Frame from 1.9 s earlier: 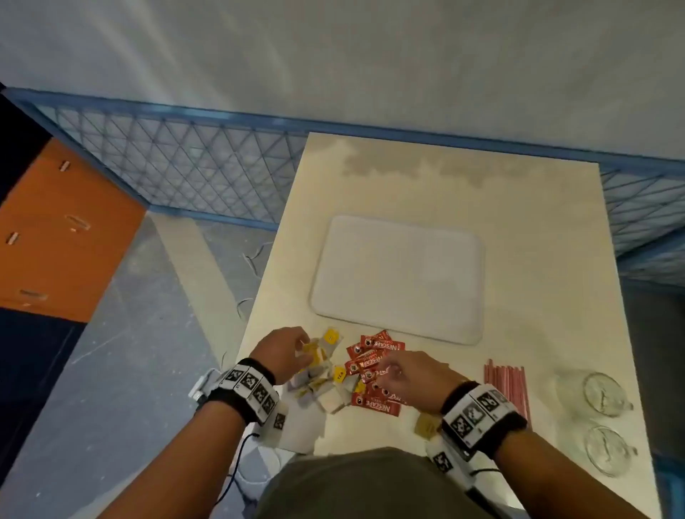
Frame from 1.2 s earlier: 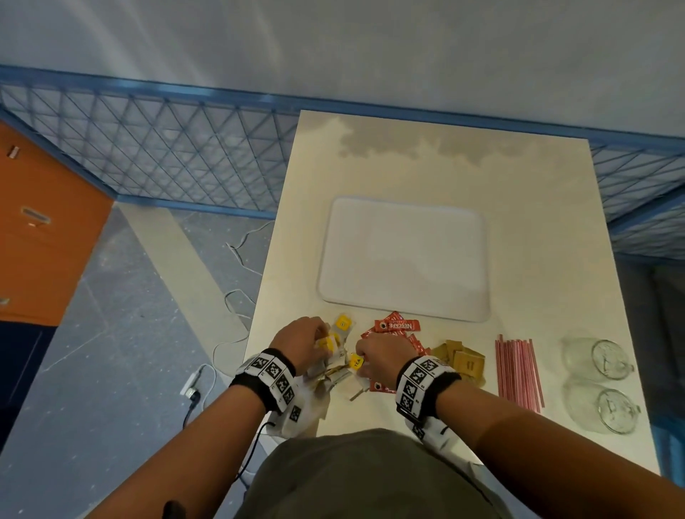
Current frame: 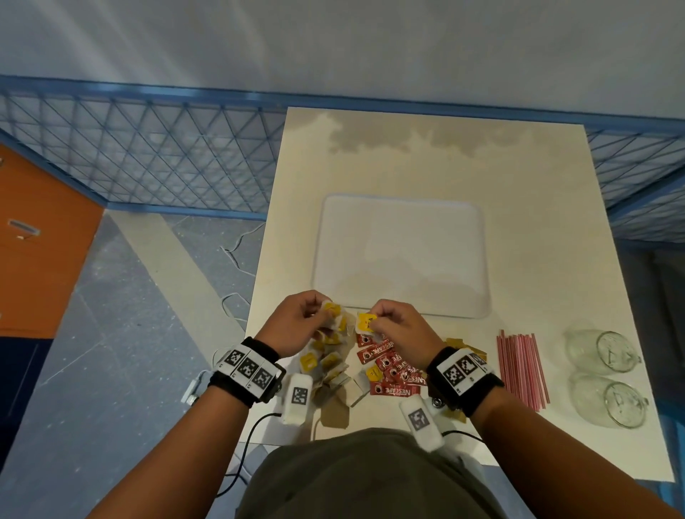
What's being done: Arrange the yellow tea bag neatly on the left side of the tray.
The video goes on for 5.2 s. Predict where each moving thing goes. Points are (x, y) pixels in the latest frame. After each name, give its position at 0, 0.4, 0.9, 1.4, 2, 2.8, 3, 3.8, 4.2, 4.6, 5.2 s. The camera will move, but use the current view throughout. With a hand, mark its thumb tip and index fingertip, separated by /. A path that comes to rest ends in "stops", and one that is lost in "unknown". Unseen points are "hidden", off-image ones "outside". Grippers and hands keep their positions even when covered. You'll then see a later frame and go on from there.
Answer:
yellow-tagged tea bag: (333, 310) (330, 277) (338, 225) (344, 198) stops
yellow-tagged tea bag: (366, 323) (363, 298) (381, 294) (385, 278) (382, 274) (363, 221) (359, 224) (358, 216) (355, 217) (350, 216) (349, 215)
left hand: (329, 314)/(331, 314) (327, 276)/(331, 279) (330, 235)/(332, 235) (338, 203)/(334, 208) (325, 200)/(321, 200) (326, 244)/(322, 237) (324, 241)/(322, 233) (335, 217)/(340, 204) (340, 213)/(347, 210) (335, 209)/(343, 205) (341, 224)/(340, 211)
right hand: (369, 323)/(373, 332) (370, 303)/(364, 302) (378, 290)/(379, 281) (380, 278)/(380, 284) (388, 275)/(381, 275) (366, 219)/(366, 205) (364, 224)/(362, 220) (366, 216)/(363, 212) (362, 215)/(362, 213) (356, 213)/(353, 213) (356, 213)/(357, 207)

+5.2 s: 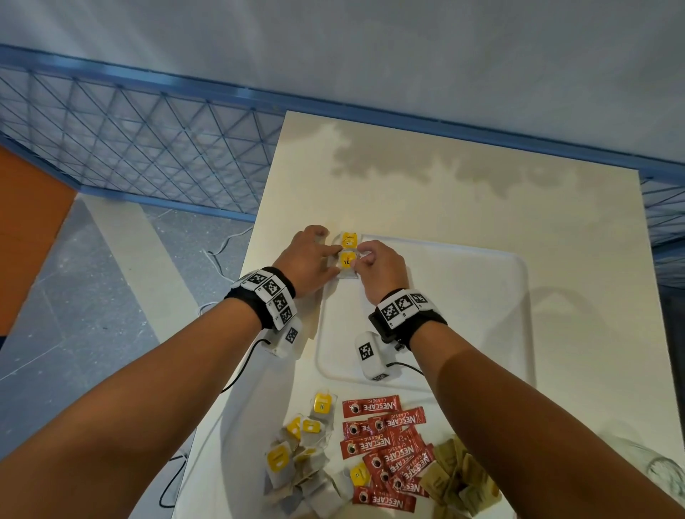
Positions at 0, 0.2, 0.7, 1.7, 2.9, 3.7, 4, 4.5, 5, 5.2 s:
yellow-tagged tea bag: (322, 405) (322, 405) (322, 405) (324, 407) (354, 299) (343, 284) stops
yellow-tagged tea bag: hidden hidden hidden (300, 437) (323, 331) (320, 306) (324, 304) (339, 293) (348, 316) (345, 315)
left hand: (337, 270)/(338, 251) (335, 270)/(339, 251) (307, 328)/(312, 312) (304, 429)/(292, 435) (320, 327)/(323, 334) (316, 305)/(323, 312) (319, 301)/(323, 307) (334, 292)/(331, 294) (345, 311)/(338, 313) (341, 312)/(330, 313)
right hand: (358, 259)/(359, 250) (356, 258)/(359, 251) (353, 308)/(356, 301) (322, 414)/(329, 406) (366, 302)/(354, 302) (352, 284)/(349, 271) (350, 283)/(355, 268) (364, 305)/(366, 295) (330, 401)/(328, 392) (316, 442)/(314, 422)

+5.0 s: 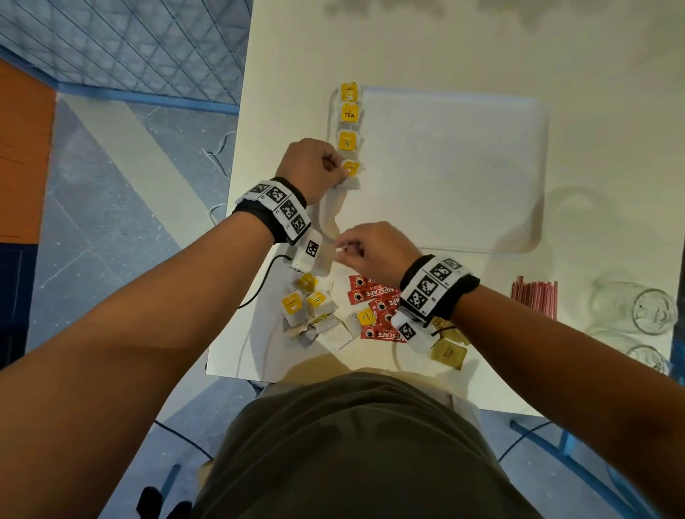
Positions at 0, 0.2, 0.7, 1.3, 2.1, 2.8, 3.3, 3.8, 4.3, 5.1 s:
yellow-tagged tea bag: (317, 302) (317, 302) (317, 303) (352, 250) (342, 190) stops
yellow-tagged tea bag: (306, 282) (306, 282) (306, 282) (306, 282) (306, 282) (309, 282) (313, 275) (327, 235) (338, 213) (341, 218)
left hand: (348, 170)/(340, 172) (343, 173)/(333, 175) (341, 174)/(328, 173) (342, 184)/(345, 177) (319, 230)/(312, 223) (304, 283)/(304, 276) (303, 272)/(303, 274) (317, 232)/(318, 230) (317, 216)/(315, 212) (320, 220)/(315, 216)
right hand: (335, 252)/(333, 247) (325, 287)/(322, 274) (322, 303)/(323, 300) (353, 255)/(353, 254) (341, 191)/(350, 186) (341, 193)/(357, 182) (341, 205)/(359, 198) (328, 246)/(333, 251) (345, 216)/(353, 233) (346, 214)/(358, 208)

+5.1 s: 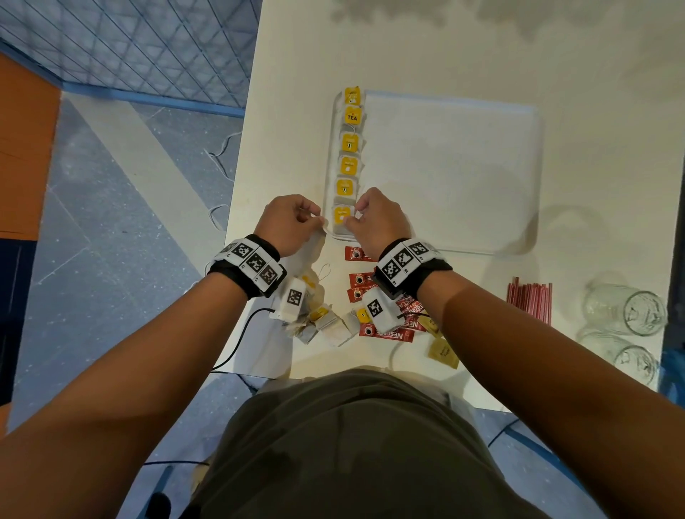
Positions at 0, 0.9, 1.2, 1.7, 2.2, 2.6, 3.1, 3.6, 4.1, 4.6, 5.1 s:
yellow-tagged tea bag: (361, 316) (361, 316) (361, 318) (359, 304) (390, 237) (406, 189) (401, 173) (383, 155) (390, 108) (380, 105) (379, 102)
yellow-tagged tea bag: hidden (297, 294) (301, 288) (312, 273) (336, 211) (367, 187) (368, 177) (358, 163) (349, 139) (342, 139) (347, 141)
left hand: (322, 219)/(317, 215) (303, 308)/(305, 285) (301, 298)/(305, 287) (320, 277)/(307, 284) (341, 216)/(346, 221) (381, 198)/(378, 197) (382, 184)/(381, 187) (371, 169)/(373, 173) (351, 141)/(358, 152) (342, 141)/(353, 144) (345, 153)/(352, 148)
right hand: (348, 213)/(359, 207) (351, 319)/(346, 299) (352, 319)/(354, 317) (341, 305)/(352, 304) (373, 242)/(377, 237) (387, 204)/(399, 186) (389, 187)/(389, 179) (387, 163)/(386, 154) (395, 110)/(395, 109) (383, 101)/(387, 101) (383, 97)/(388, 99)

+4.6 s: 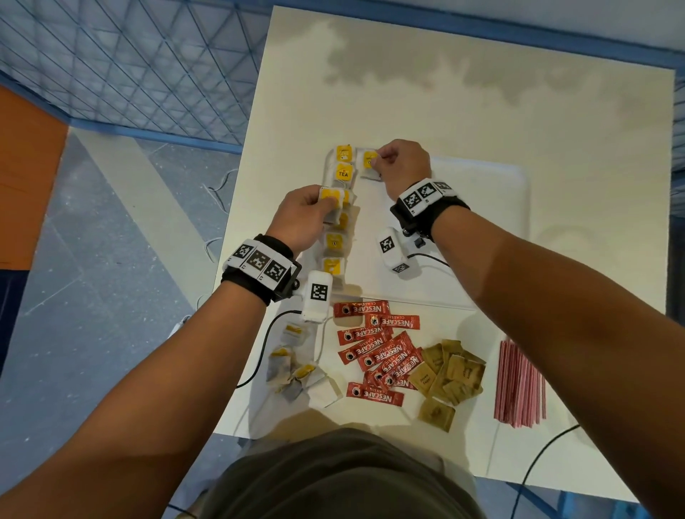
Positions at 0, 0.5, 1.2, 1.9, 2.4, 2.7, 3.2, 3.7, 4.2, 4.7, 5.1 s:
yellow-tagged tea bag: (331, 199) (336, 201) (349, 184) (370, 176) (369, 175) (368, 174) (365, 179) stops
yellow-tagged tea bag: (306, 373) (306, 373) (306, 373) (306, 373) (306, 373) (306, 373) (306, 373) (306, 373) (306, 375) (335, 326) (367, 256)
yellow-tagged tea bag: hidden hidden hidden hidden hidden hidden hidden hidden (291, 334) (302, 329) (322, 294)
left hand: (331, 200)/(342, 203) (334, 211)/(341, 207) (346, 193)/(341, 183) (353, 177)/(357, 166) (361, 184)/(360, 165) (356, 177)/(358, 164) (330, 228)/(325, 205) (296, 339)/(296, 315) (290, 344)/(296, 332) (299, 328)/(304, 325) (318, 292)/(315, 292)
right hand: (374, 158)/(377, 159) (374, 155)/(379, 156) (361, 190)/(358, 202) (377, 179)/(381, 193) (372, 176)/(375, 177) (371, 175)/(373, 179) (365, 227)/(368, 227) (311, 365)/(312, 348) (308, 367)/(308, 368) (336, 325)/(339, 324) (371, 258)/(370, 254)

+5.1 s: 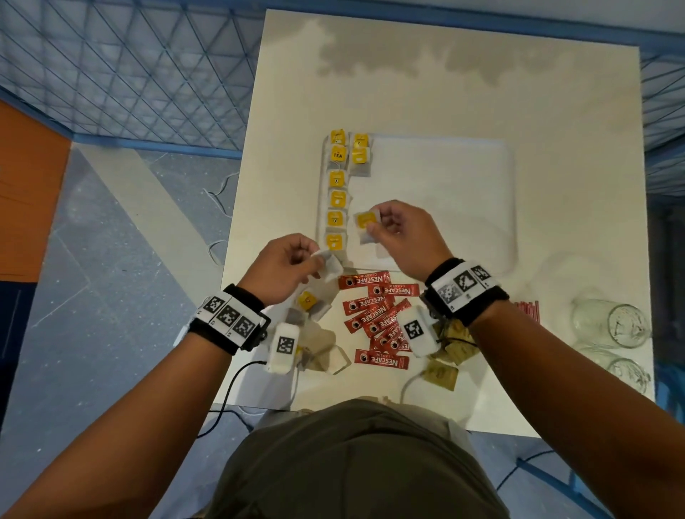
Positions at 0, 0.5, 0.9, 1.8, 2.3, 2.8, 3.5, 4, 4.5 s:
yellow-tagged tea bag: (366, 223) (362, 179) stops
yellow-tagged tea bag: (326, 261) (331, 208) (334, 206) (339, 206) (352, 206) (360, 189) (360, 198) stops
left hand: (323, 259)/(320, 259) (334, 218)/(337, 213) (334, 212)/(332, 208) (331, 210)/(334, 208) (339, 215)/(343, 214) (315, 260)/(316, 258) (298, 312)/(304, 293) (316, 315)/(315, 296) (312, 313)/(309, 300)
right hand: (370, 224)/(369, 221) (365, 179)/(367, 178) (362, 180)/(368, 179) (345, 209)/(338, 190) (349, 211)/(354, 210) (360, 187)/(374, 206) (359, 195)/(373, 194) (359, 195)/(375, 198) (360, 197)/(373, 206)

